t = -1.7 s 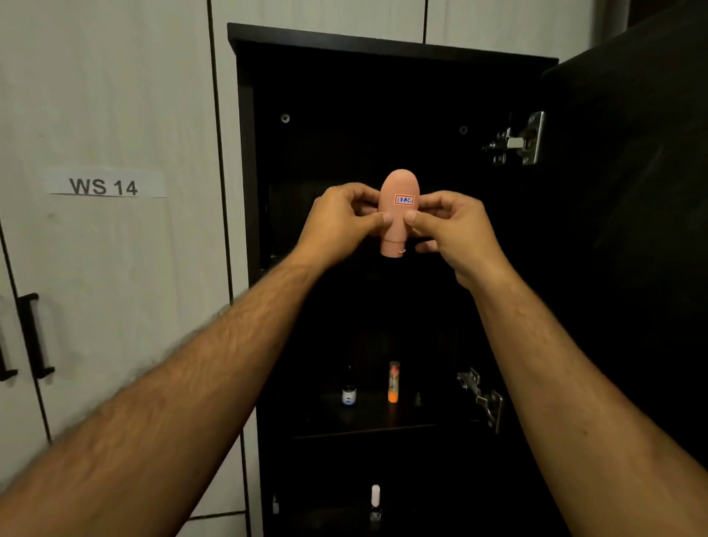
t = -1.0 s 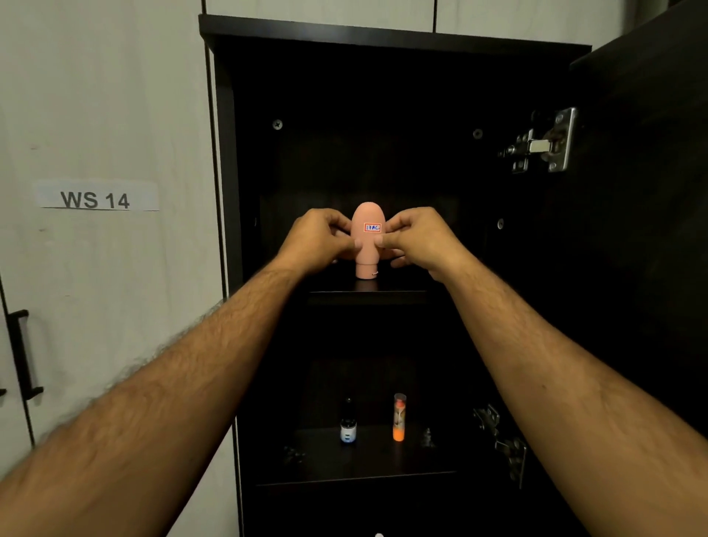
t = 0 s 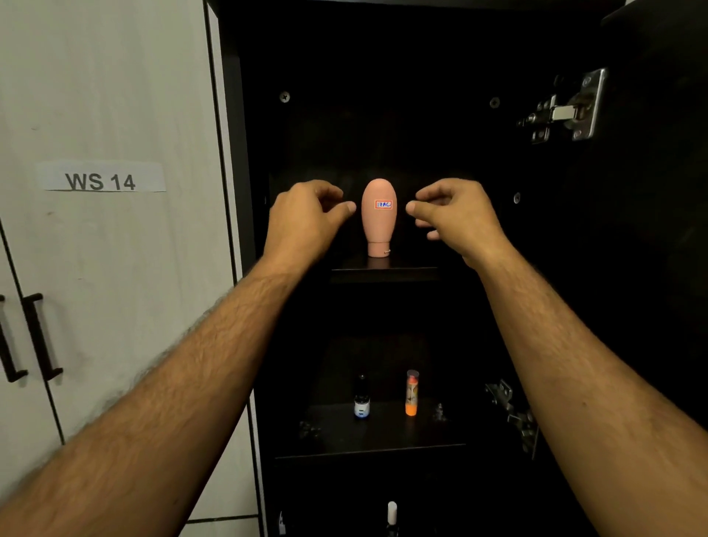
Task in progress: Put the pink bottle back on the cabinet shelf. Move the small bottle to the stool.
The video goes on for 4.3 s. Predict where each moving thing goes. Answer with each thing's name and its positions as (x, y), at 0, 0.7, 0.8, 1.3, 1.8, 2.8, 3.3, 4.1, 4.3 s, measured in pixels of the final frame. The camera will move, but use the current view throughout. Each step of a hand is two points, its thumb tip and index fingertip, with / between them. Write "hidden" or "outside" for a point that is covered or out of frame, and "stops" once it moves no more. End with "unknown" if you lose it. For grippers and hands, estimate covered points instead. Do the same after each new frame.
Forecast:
small dark bottle with blue-white label: (362, 400) (362, 400) (362, 400) (362, 394) (358, 390) outside outside outside outside
orange lip balm tube: (412, 393) (412, 393) (412, 393) (407, 394) (401, 390) outside outside outside outside
left hand: (352, 201)/(340, 186) (362, 356)/(363, 345) (362, 373)/(362, 361) (372, 404)/(358, 381) (370, 401)/(362, 385) outside outside outside outside
right hand: (407, 201)/(416, 193) (415, 334)/(411, 336) (411, 359)/(408, 362) (400, 398)/(413, 378) (395, 395)/(397, 389) outside outside outside outside

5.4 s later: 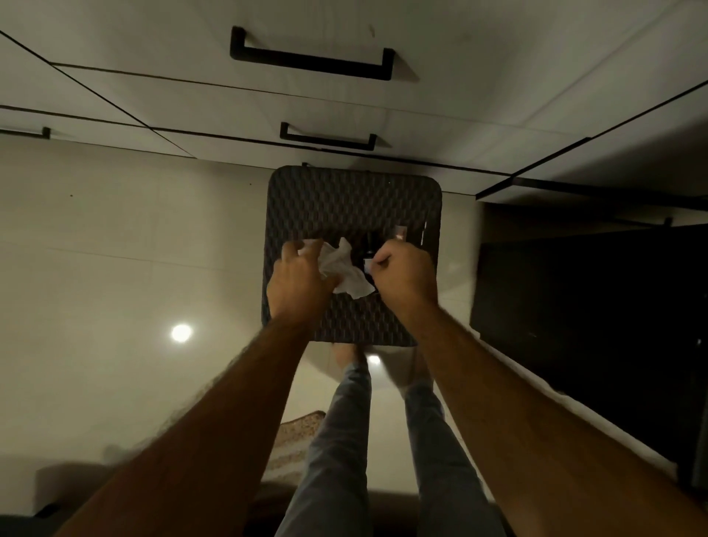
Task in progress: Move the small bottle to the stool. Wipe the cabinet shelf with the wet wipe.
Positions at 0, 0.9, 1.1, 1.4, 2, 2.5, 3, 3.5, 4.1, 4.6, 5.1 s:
white wet wipe: (345, 269) (546, 322) hidden hidden hidden hidden hidden hidden hidden hidden hidden
left hand: (339, 275)/(319, 243) (521, 313)/(506, 330) outside unknown
right hand: (374, 258)/(375, 260) (571, 305)/(549, 281) unknown

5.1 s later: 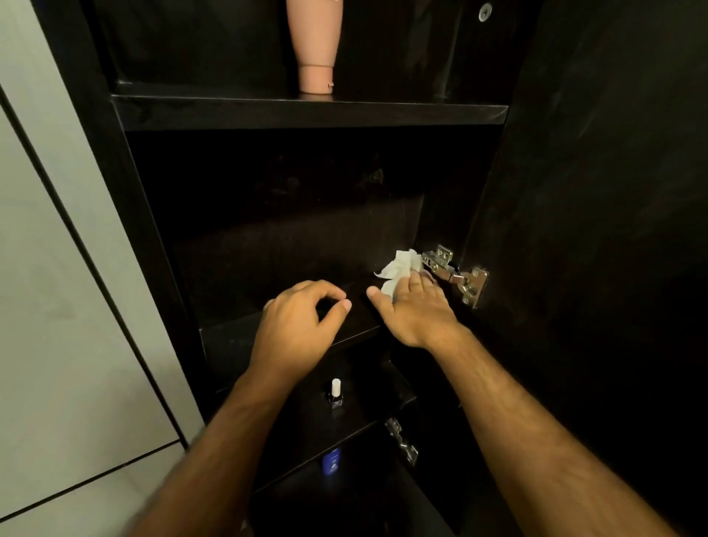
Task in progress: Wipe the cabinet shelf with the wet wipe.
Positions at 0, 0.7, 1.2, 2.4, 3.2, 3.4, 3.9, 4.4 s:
white wet wipe: (400, 269) (394, 278) (384, 278) (300, 306) (321, 293) (260, 315) (252, 332) (246, 343)
left hand: (348, 297)/(347, 293) (359, 357)/(312, 301) (347, 392)/(294, 355) (291, 447)/(236, 366) (254, 438)/(187, 367) (255, 433)/(188, 366) (242, 435)/(184, 366) (224, 436)/(178, 361)
right hand: (372, 290)/(407, 276) (386, 302)/(385, 292) (378, 300)/(378, 289) (304, 343)/(295, 315) (288, 323)/(305, 299) (261, 357)/(263, 324) (261, 369)/(250, 339) (255, 373)/(234, 349)

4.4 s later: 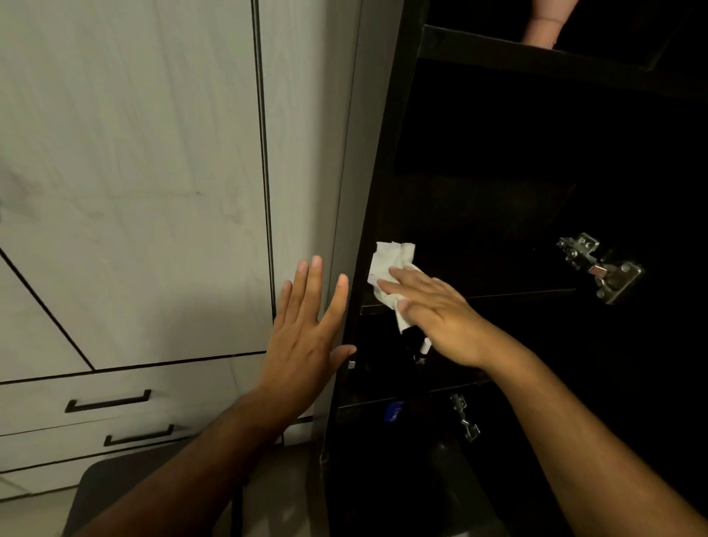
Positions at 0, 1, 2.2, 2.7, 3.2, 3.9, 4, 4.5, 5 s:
white wet wipe: (393, 273) (375, 286) (426, 286) (501, 277) (542, 259) (556, 239) (540, 238) (523, 216) (541, 192)
left hand: (353, 346)/(339, 273) (350, 347)/(332, 264) (371, 337)/(330, 273) (428, 342)/(398, 281) (479, 336)/(462, 266) (485, 267)/(470, 194) (480, 256)/(469, 183) (475, 233)/(459, 174) (483, 225)/(463, 162)
right hand: (401, 299)/(377, 277) (365, 285)/(346, 264) (430, 303)/(418, 275) (511, 293)/(490, 269) (549, 287)/(545, 262) (556, 251)/(548, 231) (537, 246)/(534, 232) (563, 190)/(549, 220) (536, 174)/(570, 191)

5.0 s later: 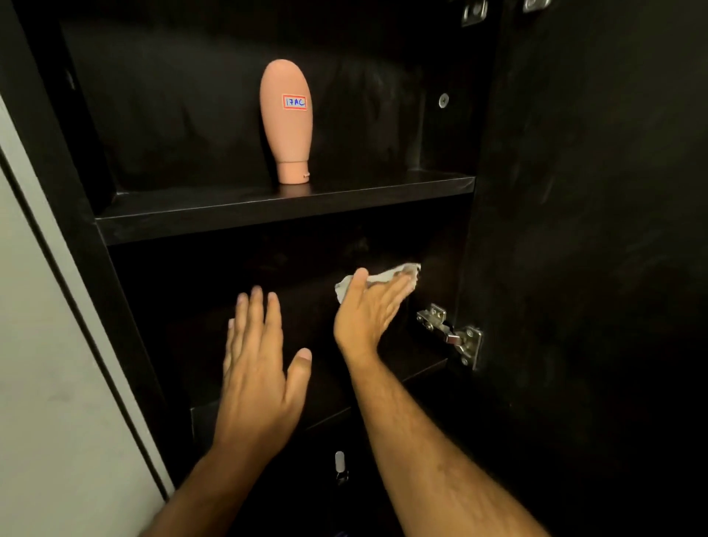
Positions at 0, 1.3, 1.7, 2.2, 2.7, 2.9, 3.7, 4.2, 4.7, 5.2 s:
white wet wipe: (378, 280) (363, 237) (389, 242) (387, 244) (331, 259) (358, 273) (374, 319) (333, 307) (317, 269) (350, 276)
left hand: (302, 348)/(269, 289) (307, 355)/(265, 300) (306, 360)/(260, 305) (313, 356)/(268, 303) (304, 354)/(259, 300) (302, 356)/(258, 302) (307, 358)/(265, 306) (301, 366)/(255, 314) (301, 386)/(242, 334) (307, 406)/(247, 353)
right hand: (363, 269)/(406, 270) (332, 248)/(351, 205) (337, 260)/(374, 242) (365, 257)/(384, 228) (325, 285)/(316, 244) (369, 274)/(361, 263) (375, 325)/(379, 312) (335, 312)/(329, 309) (320, 276)/(316, 274) (353, 263)/(349, 262)

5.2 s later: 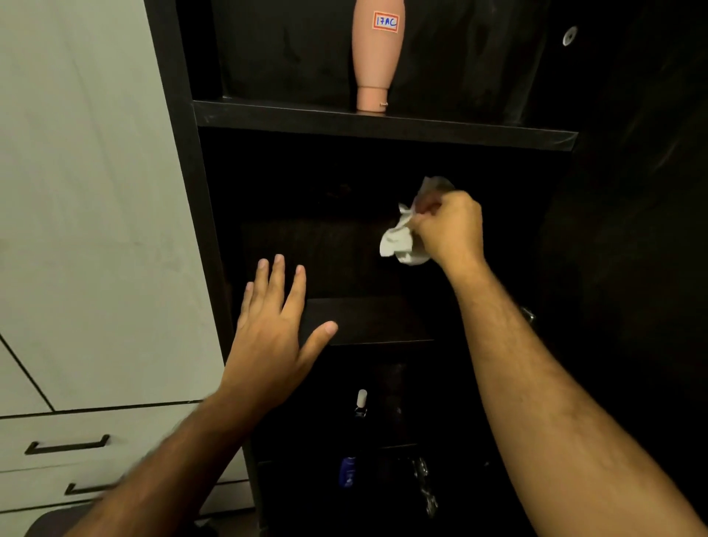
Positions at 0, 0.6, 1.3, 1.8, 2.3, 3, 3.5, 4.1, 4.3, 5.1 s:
white wet wipe: (412, 226) (390, 241) (375, 206) (337, 277) (362, 164) (340, 205) (266, 262) (285, 277) (331, 253) (257, 277)
left hand: (330, 320)/(295, 261) (296, 340)/(271, 266) (256, 295)/(203, 216) (252, 293)/(196, 219) (243, 265)/(178, 202) (227, 257)/(180, 206) (227, 259)/(180, 204) (227, 262)/(182, 209) (225, 264)/(186, 213) (220, 265)/(189, 215)
right hand: (418, 213)/(414, 212) (407, 231)/(400, 229) (388, 192)/(388, 186) (345, 271)/(340, 271) (380, 146)/(393, 133) (344, 206)/(344, 196) (273, 267)/(265, 265) (289, 274)/(293, 274) (349, 236)/(349, 241) (259, 297)/(256, 294)

